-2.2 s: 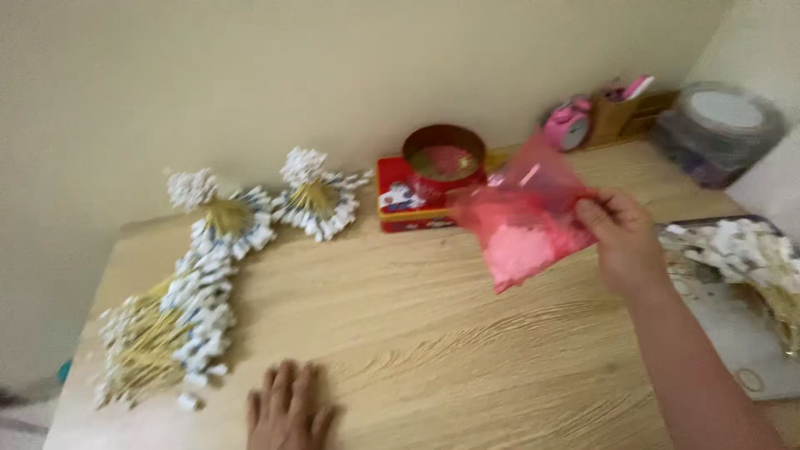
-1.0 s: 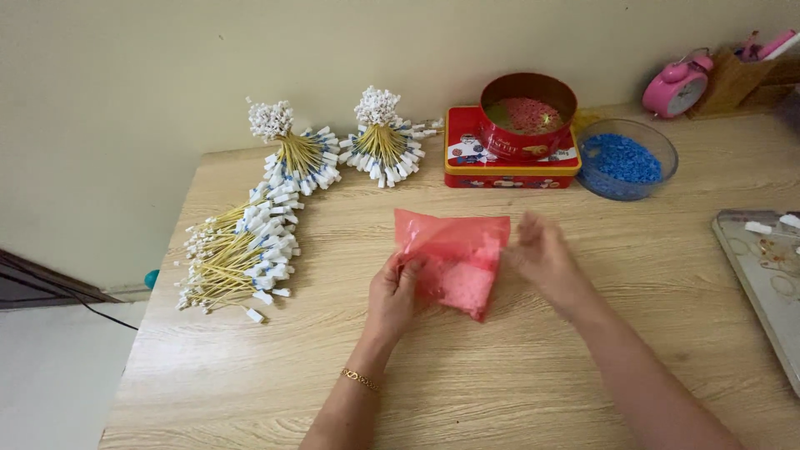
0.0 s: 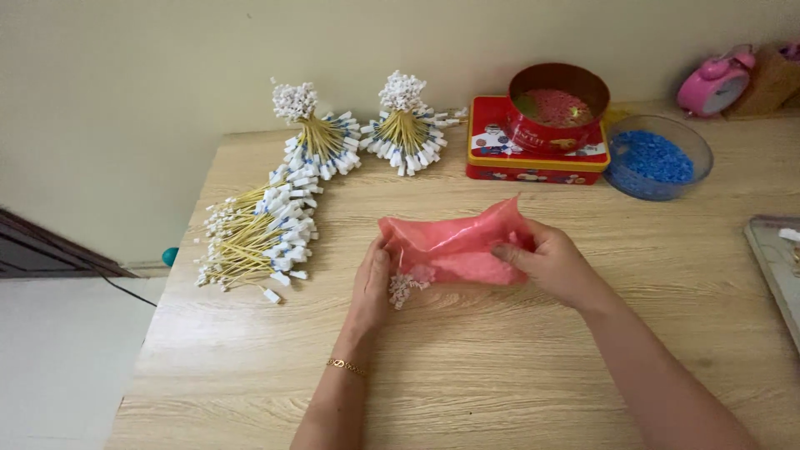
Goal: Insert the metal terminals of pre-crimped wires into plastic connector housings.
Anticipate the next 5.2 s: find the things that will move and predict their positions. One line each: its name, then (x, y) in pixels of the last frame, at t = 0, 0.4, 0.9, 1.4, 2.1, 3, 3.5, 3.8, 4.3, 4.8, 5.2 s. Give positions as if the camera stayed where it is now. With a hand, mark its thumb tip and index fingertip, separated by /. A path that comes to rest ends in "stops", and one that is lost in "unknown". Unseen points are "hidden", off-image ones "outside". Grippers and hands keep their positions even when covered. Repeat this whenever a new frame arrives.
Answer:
pink plastic bag: (458, 247) (454, 245) (467, 242) (521, 233) (561, 220) (510, 230) (440, 236) (439, 237) (443, 244) (444, 225) (450, 227)
pile of small white connector housings: (405, 286) (405, 286) (405, 286) (432, 270) (412, 275) (417, 274) (407, 290) stops
left hand: (380, 252)/(391, 228) (374, 249)/(405, 236) (375, 250)/(399, 234) (444, 283)/(416, 237) (496, 296)/(468, 242) (435, 304)/(383, 237) (435, 300)/(401, 240) (415, 275)/(401, 249) (406, 267)/(409, 260) (409, 262)/(410, 258) (403, 262)/(401, 240)
right hand: (494, 249)/(491, 237) (493, 245)/(486, 231) (505, 237)/(496, 227) (566, 231)/(558, 219) (610, 224)/(597, 204) (556, 227)/(547, 212) (469, 226)/(460, 217) (467, 224)/(456, 214) (480, 265)/(473, 228) (498, 235)/(487, 228) (505, 239)/(496, 233)

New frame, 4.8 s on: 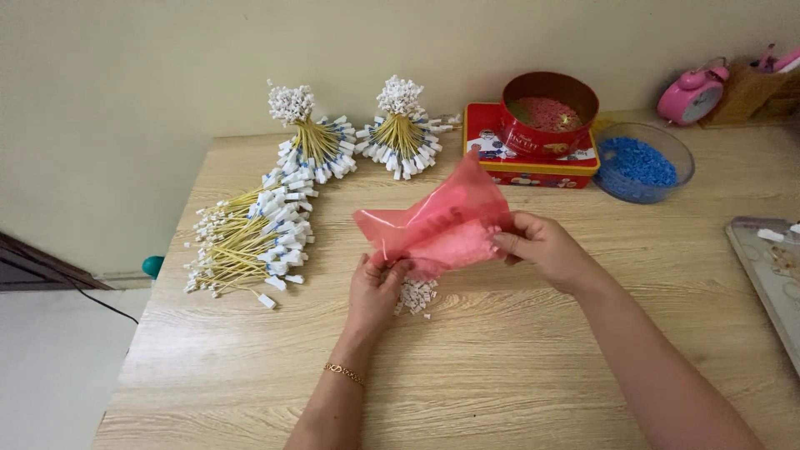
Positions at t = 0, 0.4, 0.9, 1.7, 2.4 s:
pink plastic bag: (442, 228) (449, 229) (455, 230) (468, 223) (525, 188)
left hand: (408, 265)/(409, 261) (402, 265)/(400, 243) (394, 286)/(398, 244) (387, 283)/(396, 243) (506, 240)/(462, 180)
right hand: (496, 236)/(485, 230) (502, 240)/(493, 235) (509, 237)/(499, 232) (520, 239)/(515, 228) (543, 238)/(532, 220)

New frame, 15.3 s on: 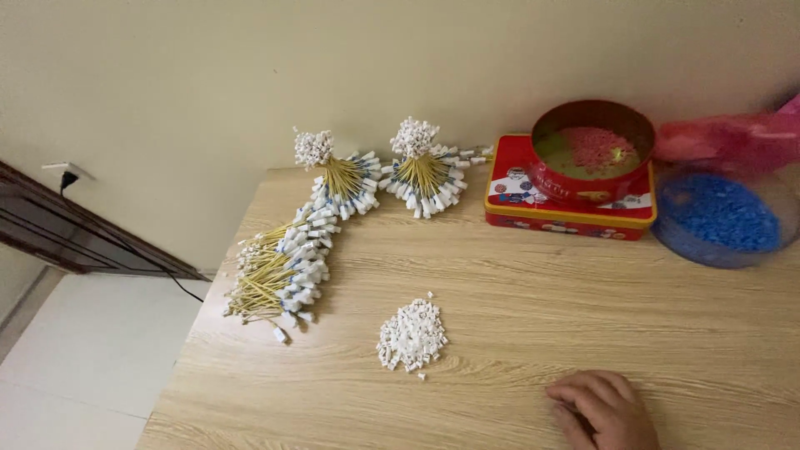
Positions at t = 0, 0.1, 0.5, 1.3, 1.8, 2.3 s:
bundle of yellow wires with white plugs and bare terminals: hidden hidden (490, 283) (532, 276) (558, 301) (566, 282)
right hand: (555, 409)/(555, 387) (559, 404)/(556, 383) (575, 399)/(573, 376) (577, 398)/(577, 382) (578, 401)/(577, 387) (580, 404)/(577, 390)

